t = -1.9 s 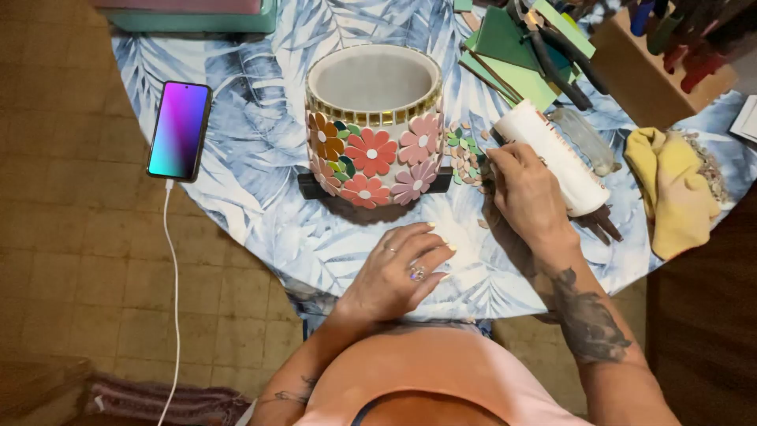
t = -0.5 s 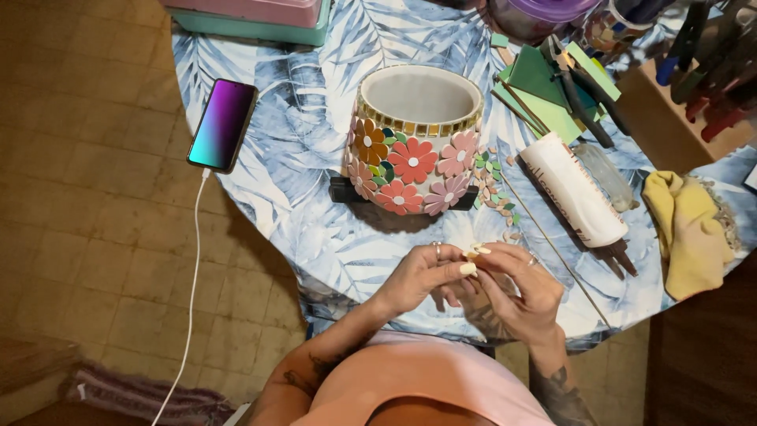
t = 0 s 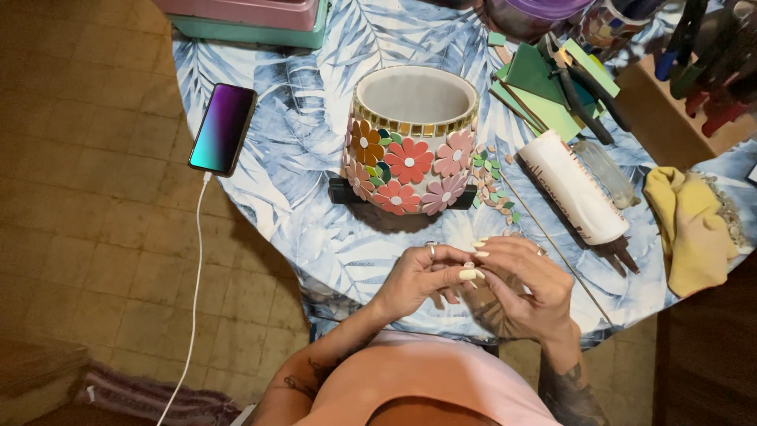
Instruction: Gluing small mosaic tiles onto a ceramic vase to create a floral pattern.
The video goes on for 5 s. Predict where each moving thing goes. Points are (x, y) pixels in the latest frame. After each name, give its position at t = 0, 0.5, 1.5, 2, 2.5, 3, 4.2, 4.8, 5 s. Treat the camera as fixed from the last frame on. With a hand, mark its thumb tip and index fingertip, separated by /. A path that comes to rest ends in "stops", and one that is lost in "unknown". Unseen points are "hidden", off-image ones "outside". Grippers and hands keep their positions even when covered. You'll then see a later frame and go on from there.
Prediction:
white glue bottle: (575, 192) (571, 190) (647, 269) (642, 276) (652, 277) (653, 278) (565, 204) (574, 202) (574, 202)
dark green leaf-shaped tile: (468, 265) (462, 267) (475, 250) (474, 250) (474, 247) (475, 247) (476, 229) (464, 195) (459, 183)
left hand: (468, 273)/(473, 263) (460, 274)/(473, 267) (474, 254)/(479, 241) (472, 254)/(479, 235) (469, 252)/(474, 240) (470, 250)/(477, 239) (468, 234)/(477, 229) (469, 219)/(482, 224) (463, 220)/(485, 218)
right hand: (477, 267)/(477, 259) (548, 213)/(581, 184) (663, 287)/(715, 218) (644, 317)/(695, 242) (664, 277)/(702, 213) (672, 282)/(700, 223) (547, 196)/(567, 161) (480, 230)/(478, 222) (476, 232)/(471, 220)

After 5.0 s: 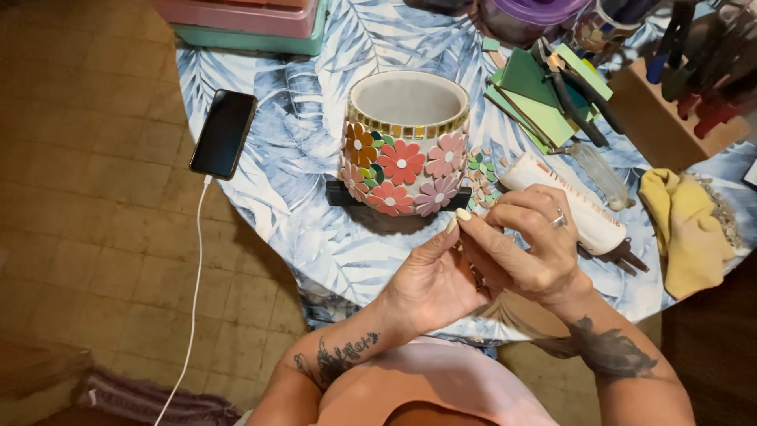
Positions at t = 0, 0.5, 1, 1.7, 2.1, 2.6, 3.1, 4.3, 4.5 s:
dark green leaf-shaped tile: (454, 186) (443, 157) (427, 144) stops
left hand: (458, 223)/(480, 221) (379, 271)/(386, 238) (381, 210)/(382, 188) (390, 198)/(392, 181) (392, 197)/(396, 182) (390, 197)/(394, 185) (395, 191)/(391, 158) (409, 156)/(395, 113) (410, 156)/(394, 112)
right hand: (469, 234)/(465, 222) (444, 164)/(452, 139) (431, 148)/(434, 136) (423, 149)/(426, 132) (424, 149)/(428, 135) (426, 147)/(437, 128) (423, 149)/(452, 137) (424, 150)/(436, 139) (427, 150)/(438, 137)

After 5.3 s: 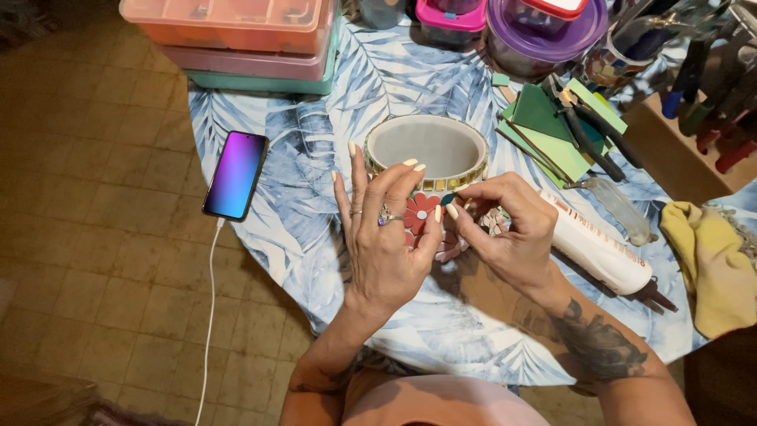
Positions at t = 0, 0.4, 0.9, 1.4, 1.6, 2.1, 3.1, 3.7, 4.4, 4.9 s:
right hand: (453, 203)/(464, 191) (453, 205)/(466, 189) (454, 204)/(465, 192) (452, 202)/(463, 194) (454, 200)/(464, 194) (451, 241)/(454, 215) (464, 239)/(466, 198) (459, 237)/(461, 197) (455, 237)/(460, 206) (475, 244)/(481, 203)

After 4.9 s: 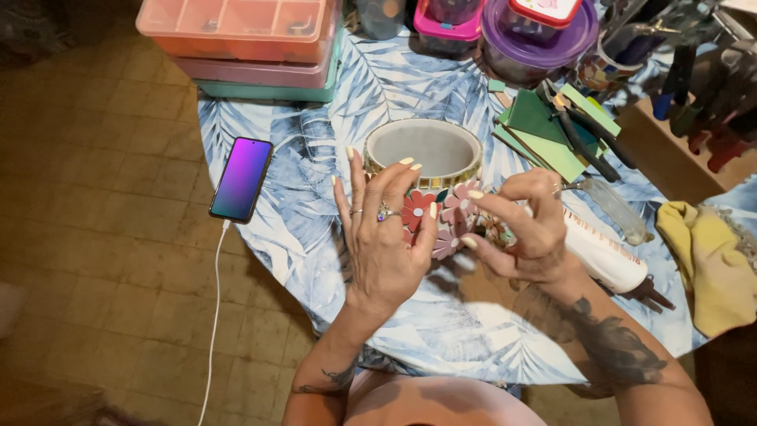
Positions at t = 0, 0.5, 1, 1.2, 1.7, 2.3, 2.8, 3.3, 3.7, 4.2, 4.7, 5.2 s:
white glue bottle: (595, 248) (595, 248) (595, 248) (595, 248) (595, 248) (595, 248) (595, 248) (570, 237) (683, 248) (692, 265) (680, 272) (686, 281)
small light green tile: hidden hidden hidden (492, 234) (500, 245) (511, 260) (509, 297) (508, 287) (508, 279) stops
left hand: (432, 210)/(418, 173) (452, 310)/(468, 294) (472, 308)/(495, 296) (475, 309)/(494, 296) (470, 308)/(480, 302) (475, 300)/(478, 297) (505, 303)/(504, 299) (502, 306)/(498, 296) (508, 285)/(499, 277) (507, 281)/(485, 284) (509, 282)/(496, 274) (508, 283)/(500, 278)
right hand: (466, 237)/(470, 197) (606, 214)/(615, 207) (521, 253)/(517, 243) (501, 232)/(496, 229) (490, 233)/(501, 232) (511, 258)/(518, 254) (526, 303)/(525, 310) (574, 263)/(582, 218) (727, 266)/(735, 203) (708, 301)/(711, 228) (700, 309)/(693, 240) (674, 314)/(705, 234)

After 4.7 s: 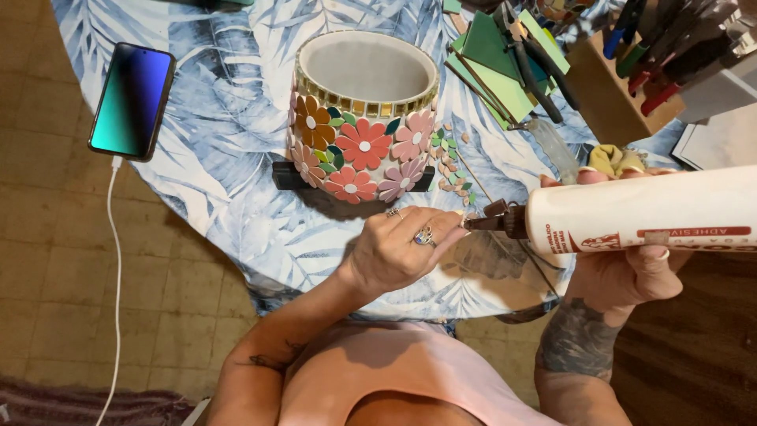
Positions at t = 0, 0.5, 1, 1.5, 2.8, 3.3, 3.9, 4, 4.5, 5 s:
white glue bottle: (639, 213) (642, 222) (547, 152) (557, 174) stops
small light green tile: (465, 221) (468, 224) (456, 235) (443, 212) hidden (413, 134) (409, 130) (409, 130) hidden hidden
left hand: (466, 227)/(454, 219) (466, 228)/(458, 223) (447, 238)/(458, 246) (431, 206)/(445, 212) (390, 253)/(409, 205) (373, 258)/(379, 218) (377, 249)/(386, 217) (374, 249)/(386, 217) (369, 248)/(385, 224) (369, 250)/(383, 231)
right hand: (654, 250)/(651, 181) (624, 255)/(663, 175) (536, 185)/(569, 136) (458, 223)/(465, 219) (431, 148)/(448, 125) (418, 129)/(426, 119) (413, 128)/(421, 115) (411, 131)/(422, 118) (430, 138)/(418, 125) (431, 140)/(418, 125)

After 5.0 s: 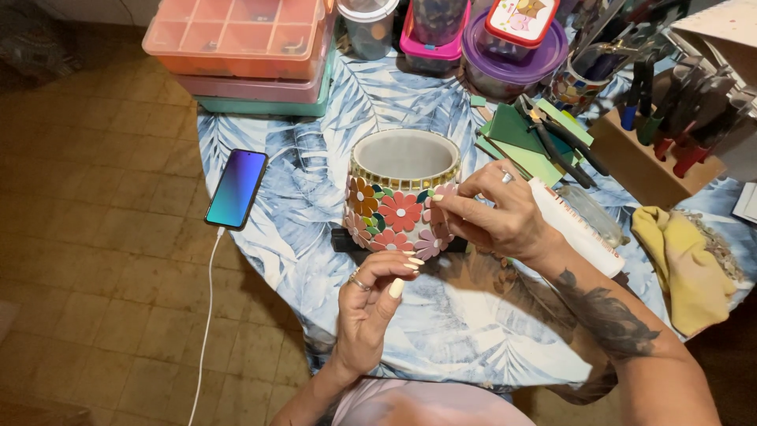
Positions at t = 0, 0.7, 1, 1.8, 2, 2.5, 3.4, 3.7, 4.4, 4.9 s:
left hand: (398, 287)/(411, 274) (421, 215)/(402, 170) (425, 215)/(404, 168) (423, 212)/(403, 170) (422, 213)/(402, 171) (422, 214)/(403, 171) (423, 215)/(402, 170) (424, 215)/(402, 170) (425, 216)/(404, 172) (404, 215)/(383, 173)
right hand: (449, 205)/(437, 194) (456, 210)/(449, 207) (454, 206)/(448, 206) (453, 204)/(449, 203) (451, 205)/(449, 204) (439, 200)/(440, 194) (437, 196)/(440, 195) (441, 197)/(441, 203) (442, 204)/(438, 200) (461, 200)/(462, 201)

